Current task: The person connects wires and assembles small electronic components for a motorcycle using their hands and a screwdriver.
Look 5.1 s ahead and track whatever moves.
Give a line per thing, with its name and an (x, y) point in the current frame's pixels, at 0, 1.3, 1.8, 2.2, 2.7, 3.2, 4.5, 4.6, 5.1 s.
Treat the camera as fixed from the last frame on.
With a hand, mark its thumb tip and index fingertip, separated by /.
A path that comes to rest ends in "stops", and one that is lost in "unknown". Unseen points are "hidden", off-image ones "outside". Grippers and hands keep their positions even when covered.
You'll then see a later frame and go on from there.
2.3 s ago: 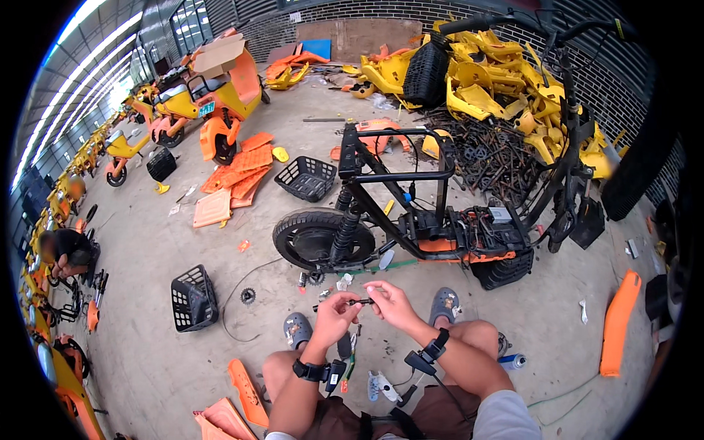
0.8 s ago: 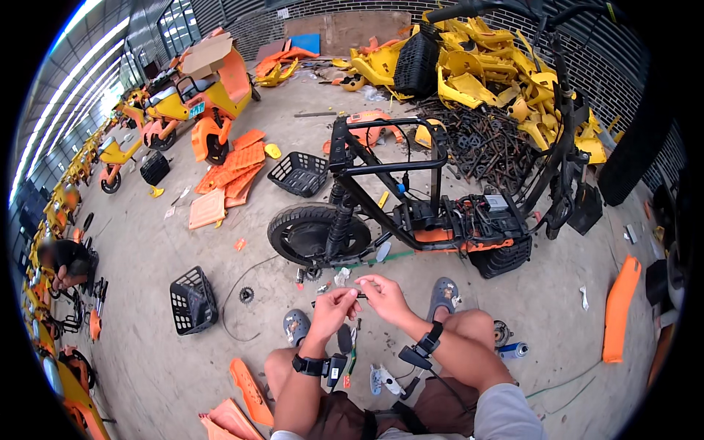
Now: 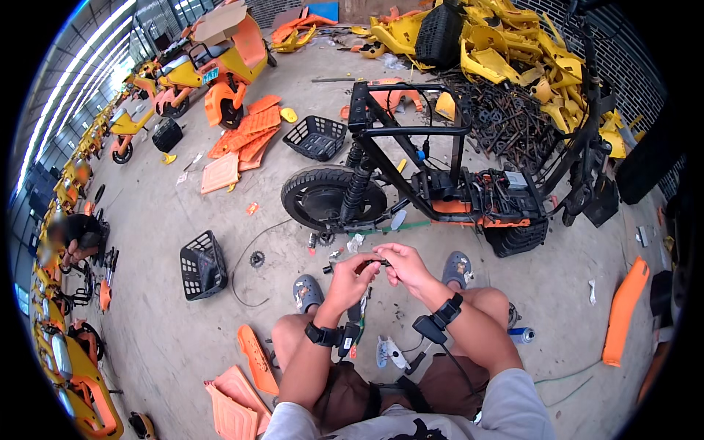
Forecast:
right hand: (382, 251)/(375, 253) outside outside outside outside outside outside outside outside

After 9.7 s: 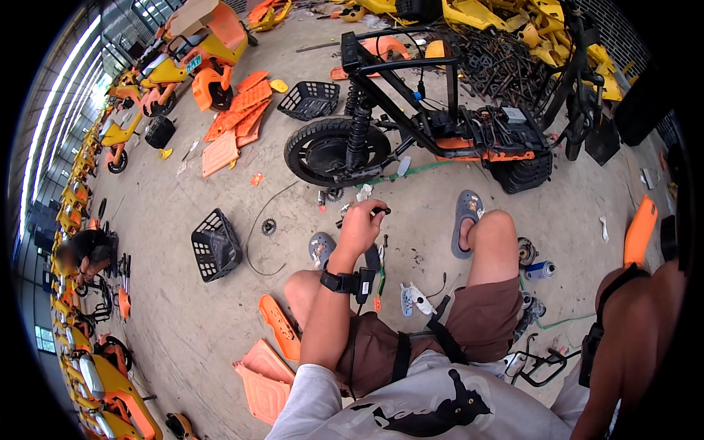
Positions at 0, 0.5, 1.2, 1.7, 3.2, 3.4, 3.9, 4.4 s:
small black metal rod-shaped socket bit: (376, 210) (379, 210) (382, 194) (377, 199) (382, 194) (385, 195) (381, 194) (374, 198)
left hand: (382, 215)/(384, 207) (381, 216)/(382, 210) (376, 198)/(379, 195) (382, 198)/(386, 203) (387, 197)/(382, 195) (385, 192)/(383, 197) (375, 188)/(384, 203) (364, 185)/(378, 208)

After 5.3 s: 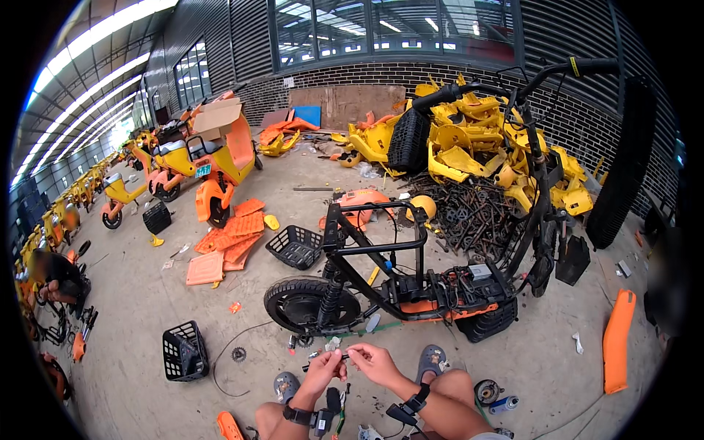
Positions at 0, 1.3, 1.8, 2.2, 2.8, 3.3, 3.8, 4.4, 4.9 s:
small black metal rod-shaped socket bit: (334, 359) (343, 354) (351, 353) (351, 355) (331, 357) (340, 355) (335, 353) (332, 354) (342, 353)
left hand: (336, 351)/(343, 363) (348, 354)/(347, 356) (353, 355)/(352, 348) (346, 354)/(348, 358) (333, 362)/(327, 351) (326, 351)/(335, 363) (332, 357)/(333, 357) (328, 357)/(326, 356) (333, 354)/(336, 355)

